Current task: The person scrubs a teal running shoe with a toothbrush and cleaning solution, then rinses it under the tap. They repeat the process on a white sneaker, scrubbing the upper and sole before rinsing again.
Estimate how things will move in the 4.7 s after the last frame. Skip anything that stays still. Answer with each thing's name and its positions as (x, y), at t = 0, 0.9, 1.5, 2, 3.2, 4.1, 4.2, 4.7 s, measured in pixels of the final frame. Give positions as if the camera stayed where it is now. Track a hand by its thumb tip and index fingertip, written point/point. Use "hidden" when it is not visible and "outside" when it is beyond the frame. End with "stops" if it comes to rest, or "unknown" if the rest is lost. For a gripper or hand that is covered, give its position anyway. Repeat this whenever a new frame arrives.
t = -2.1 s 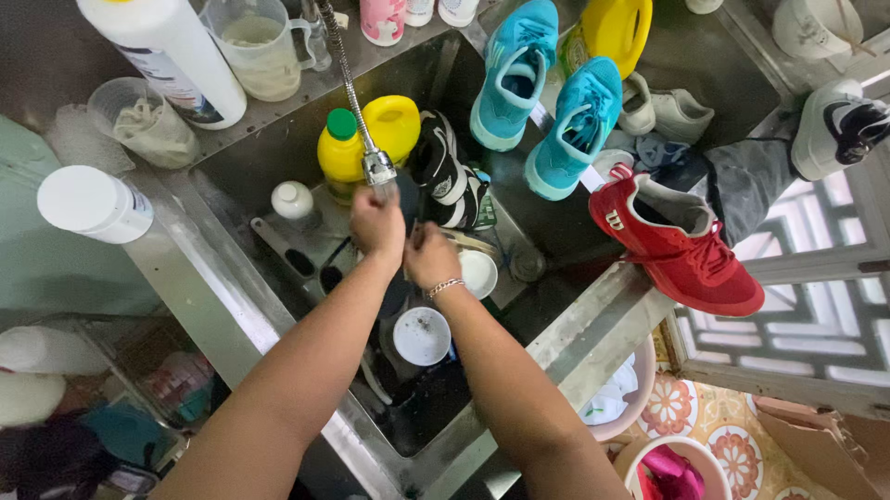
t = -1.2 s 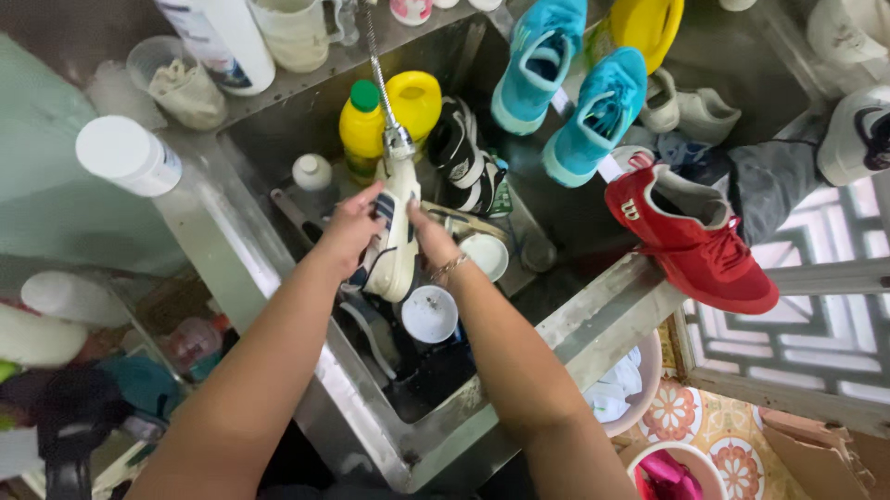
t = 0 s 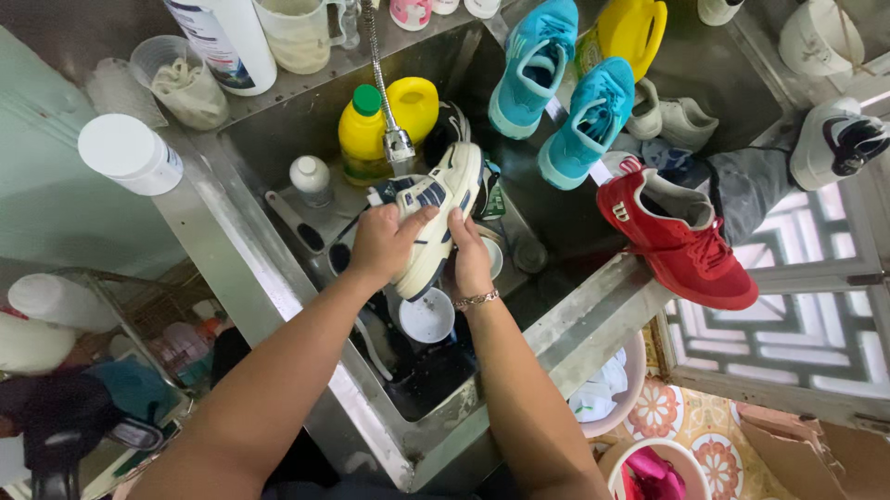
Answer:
white sneaker with navy stripes: (432, 215) (442, 200) (420, 183) (292, 180) (325, 176) (336, 211) (340, 203) (334, 195)
blue and purple toothbrush: hidden hidden hidden hidden (461, 233) (221, 69) (190, 49) (235, 69)
cream shoelaces: hidden hidden hidden (408, 218) (363, 257) stops
left hand: (434, 211)/(413, 232) (408, 203)/(440, 215) (418, 201)/(430, 187) (259, 204)/(304, 183) (287, 176)/(332, 167) (295, 179)/(348, 176) (299, 180)/(350, 180) (292, 181)/(342, 175)
right hand: (459, 209)/(440, 199) (487, 208)/(480, 178) (461, 206)/(465, 182) (440, 228)/(450, 219) (469, 266)/(476, 229) (204, 52)/(215, 53) (206, 53)/(223, 53) (244, 74)/(260, 75)

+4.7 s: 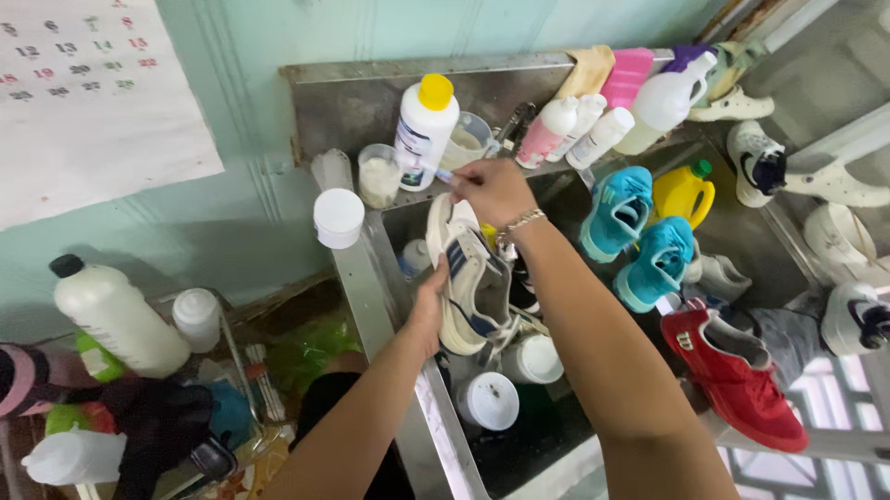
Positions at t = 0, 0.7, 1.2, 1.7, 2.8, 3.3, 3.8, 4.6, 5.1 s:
white sneaker with navy stripes: (469, 274) (483, 274) (495, 284) (492, 276) (496, 282) (498, 284) (491, 275) (465, 310) (462, 271)
blue and purple toothbrush: (444, 175) (550, 328) (559, 320) (560, 348) (547, 358) (553, 359) (557, 362) (490, 252) (448, 183)
left hand: (444, 256)/(475, 260) (465, 266)/(476, 263) (481, 280)/(491, 278) (474, 272)/(485, 270) (480, 280)/(490, 281) (485, 286)/(493, 286) (476, 276)/(484, 277) (457, 264)/(476, 271) (440, 261)/(461, 260)
right hand: (452, 180)/(455, 182) (566, 343)/(554, 333) (570, 342)/(557, 328) (576, 361)/(568, 357) (564, 379)/(555, 365) (567, 374)/(553, 364) (567, 370)/(566, 368) (399, 162)/(403, 165) (455, 178)/(457, 188)

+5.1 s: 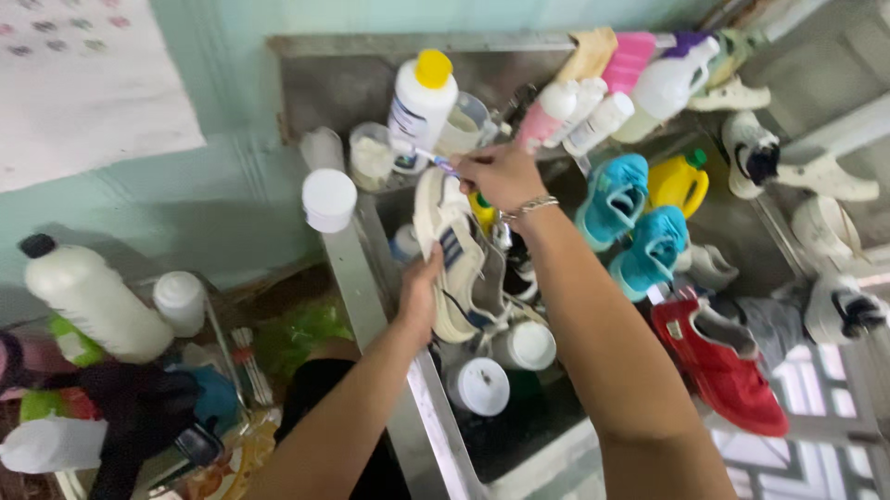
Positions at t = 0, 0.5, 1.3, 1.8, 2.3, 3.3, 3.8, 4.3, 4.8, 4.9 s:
white sneaker with navy stripes: (458, 257) (477, 255) (494, 262) (496, 264) (495, 264) (483, 270) (481, 272) (478, 276) (470, 270) (473, 271)
blue and purple toothbrush: (445, 165) (554, 338) (535, 352) (556, 320) (531, 355) (543, 352) (561, 339) (541, 334) (517, 343) (515, 342)
left hand: (435, 246)/(456, 245) (458, 256)/(472, 253) (476, 271)/(483, 274) (479, 278)/(487, 276) (476, 270)/(485, 270) (459, 255)/(489, 260) (455, 256)/(485, 258) (451, 256)/(503, 283) (450, 255)/(494, 275) (452, 254)/(494, 272)
right hand: (452, 160)/(454, 170) (565, 348)/(567, 338) (551, 361)/(540, 350) (573, 350)/(559, 332) (550, 370)/(539, 354) (562, 365)/(557, 358) (578, 358)/(571, 354) (551, 344)/(559, 347) (524, 356)/(534, 359) (528, 352)/(535, 353)

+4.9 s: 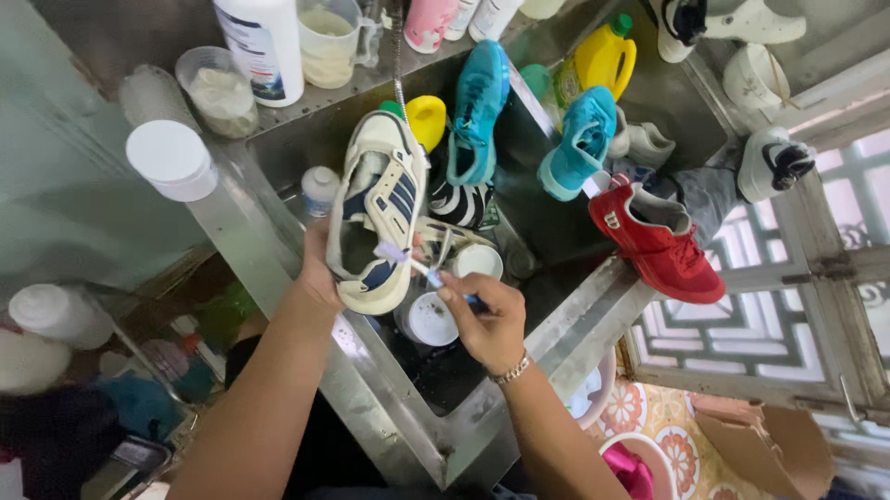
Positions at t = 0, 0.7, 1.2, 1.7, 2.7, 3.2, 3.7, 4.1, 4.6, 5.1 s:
white sneaker with navy stripes: (377, 211) (370, 230) (361, 209) (373, 205) stops
blue and purple toothbrush: (434, 278) (357, 178) (292, 95) (439, 238) (450, 272) (454, 282) (457, 288) (452, 285) (452, 292) (475, 289)
left hand: (347, 197)/(401, 207) (334, 193)/(380, 191) (327, 197)/(373, 193) (341, 192)/(380, 194) (348, 198)/(383, 193) (349, 203)/(373, 185) (350, 202)/(371, 185) (352, 200)/(373, 186) (345, 195)/(382, 190) (343, 192)/(386, 191)
right hand: (450, 285)/(457, 284) (249, 78)/(257, 81) (305, 98)/(315, 97) (451, 244)/(452, 237) (460, 282)/(464, 273) (470, 294)/(477, 289) (472, 298)/(478, 293) (464, 297)/(471, 293) (460, 302)/(468, 297) (479, 293)/(487, 288)

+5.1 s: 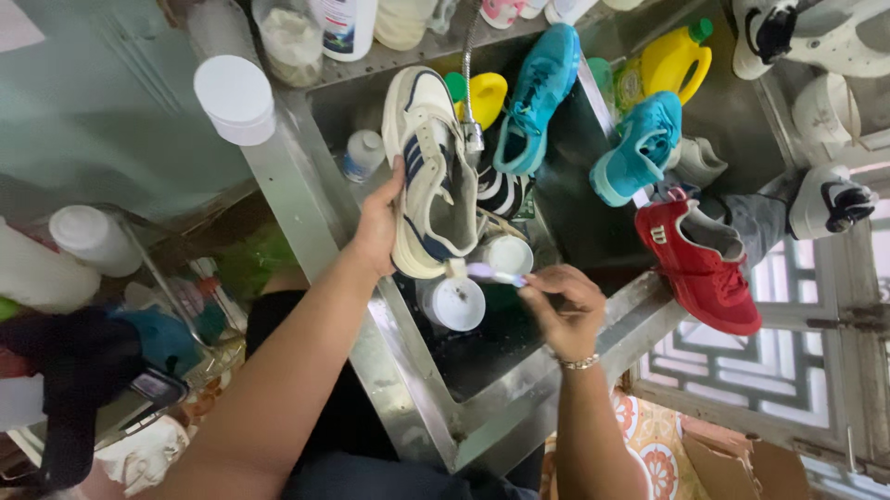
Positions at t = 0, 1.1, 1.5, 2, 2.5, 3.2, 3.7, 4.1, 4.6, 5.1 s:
white sneaker with navy stripes: (430, 172) (413, 182) (413, 190) (436, 227) (439, 229) (434, 215) (442, 200) (443, 194) (463, 187) (446, 184)
blue and purple toothbrush: (517, 281) (340, 27) (482, 169) (512, 247) (498, 242) (533, 253) (523, 272) (522, 285) (515, 276) (522, 269)
left hand: (398, 158)/(440, 164) (376, 156)/(422, 168) (377, 165)/(420, 167) (405, 195)/(443, 202) (407, 193)/(449, 206) (402, 190)/(440, 197) (412, 178)/(453, 188) (408, 178)/(452, 183) (435, 215)/(445, 198) (425, 219)/(432, 194)
right hand: (521, 286)/(530, 282) (336, 23)/(353, 24) (500, 183)/(497, 181) (519, 260)/(525, 253) (505, 256)/(513, 244) (538, 264)/(544, 252) (528, 283)/(535, 271) (527, 292)/(533, 282) (540, 293)/(522, 279) (532, 291)/(524, 285)

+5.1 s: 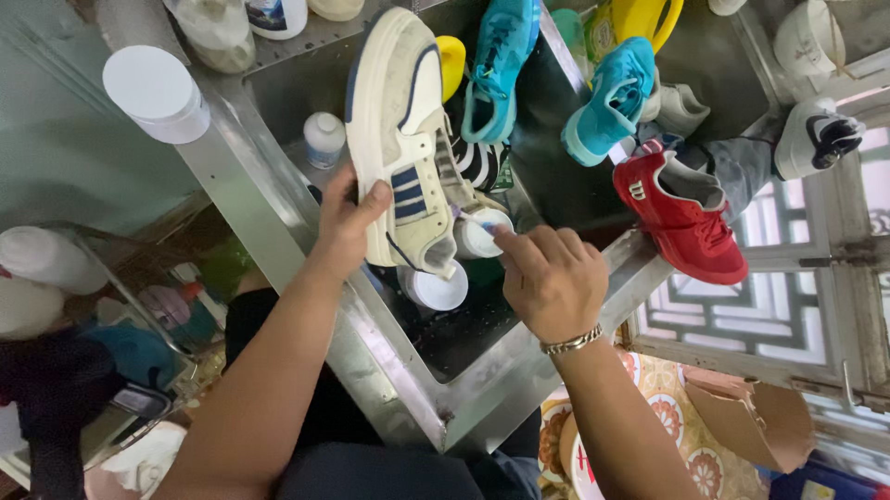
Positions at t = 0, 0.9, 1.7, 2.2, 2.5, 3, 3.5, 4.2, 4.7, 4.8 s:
white sneaker with navy stripes: (406, 146) (295, 283) (312, 297) (312, 298) (314, 299) (326, 300) (323, 298) (318, 297) (329, 293) (332, 291)
blue and purple toothbrush: (494, 229) outside (375, 108) (389, 177) (398, 160) (402, 193) (415, 186) (422, 196) (348, 70) outside
left hand: (386, 186)/(394, 158) (300, 266)/(299, 243) (272, 259)/(297, 225) (310, 266)/(289, 228) (350, 289)/(269, 257) (298, 270)/(301, 232) (299, 275)/(289, 236) (358, 293)/(263, 260) (297, 263)/(291, 238) (316, 258)/(302, 236)
right hand: (506, 251)/(497, 245) outside (396, 121)/(393, 103) (412, 194)/(386, 182) (423, 163)/(404, 163) (439, 180)/(409, 177) (450, 199)/(433, 200) (433, 210)/(439, 201) (365, 88)/(371, 77) (309, 21)/(314, 10)

